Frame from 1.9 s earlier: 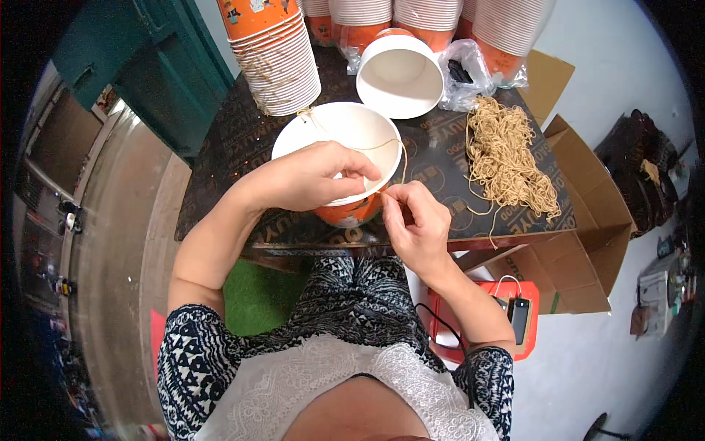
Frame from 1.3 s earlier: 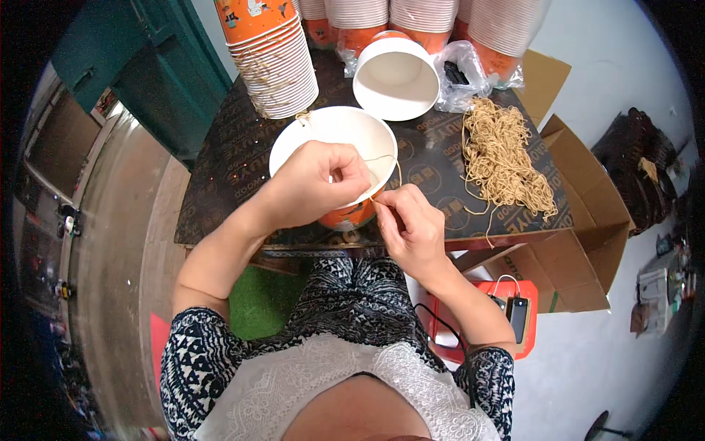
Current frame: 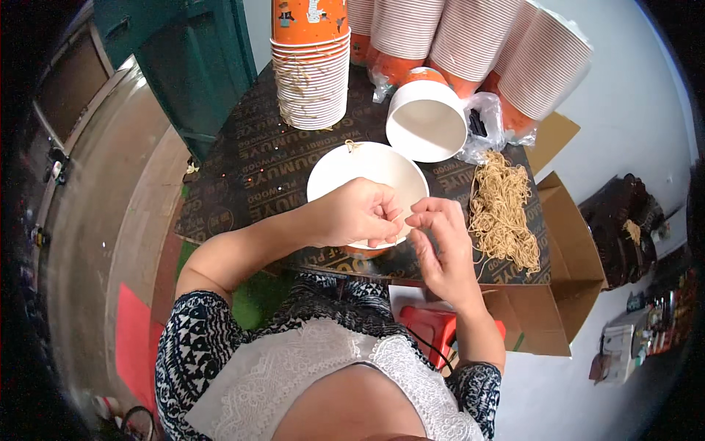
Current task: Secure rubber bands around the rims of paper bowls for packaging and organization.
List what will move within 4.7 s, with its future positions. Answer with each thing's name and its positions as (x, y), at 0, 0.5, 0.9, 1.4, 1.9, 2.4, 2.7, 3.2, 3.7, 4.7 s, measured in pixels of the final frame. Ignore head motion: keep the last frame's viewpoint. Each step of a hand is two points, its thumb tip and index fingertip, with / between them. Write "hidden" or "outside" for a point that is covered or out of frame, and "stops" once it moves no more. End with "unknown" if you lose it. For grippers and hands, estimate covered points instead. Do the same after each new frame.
left hand: (395, 234)/(396, 230) (397, 237)/(397, 229) (400, 238)/(398, 228) (402, 232)/(396, 221) (390, 229)/(392, 223) (393, 224)/(392, 218) (383, 205)/(375, 206) (385, 201)/(377, 202) (391, 205)/(387, 202) (386, 233)/(388, 229)
right hand: (415, 235)/(416, 222) (412, 240)/(417, 225) (412, 231)/(416, 222) (412, 232)/(417, 229) (406, 228)/(403, 219) (405, 232)/(409, 227) (410, 238)/(415, 235) (404, 236)/(402, 231) (404, 220)/(408, 216) (410, 220)/(417, 218)

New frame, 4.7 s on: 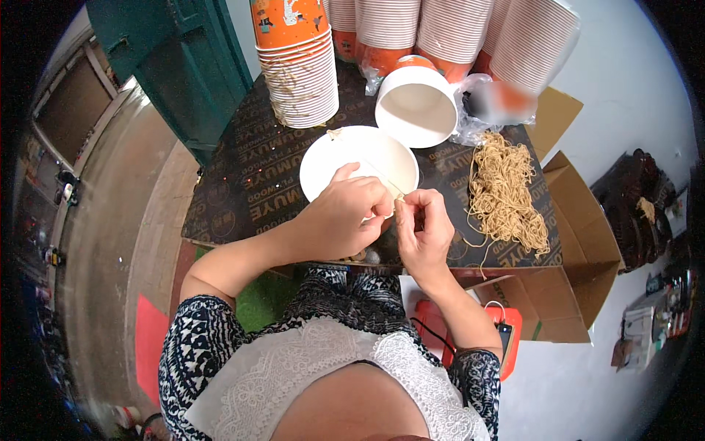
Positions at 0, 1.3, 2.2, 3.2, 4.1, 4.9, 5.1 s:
orange paper bowl with white interior: (359, 174) (363, 173) (356, 173) outside (291, 19) stops
tan string band: (392, 190) (395, 206) (383, 232) hidden hidden hidden hidden
left hand: (376, 219)/(377, 214) (381, 205)/(379, 204) (296, 158)/(288, 159) outside outside (383, 111)/(370, 105) (379, 107)/(369, 106)
right hand: (400, 204)/(406, 201) (412, 207)/(412, 213) (404, 233)/(402, 222) (443, 240)/(442, 236) (440, 241)/(439, 238) (451, 133)/(460, 123) (449, 127)/(457, 126)

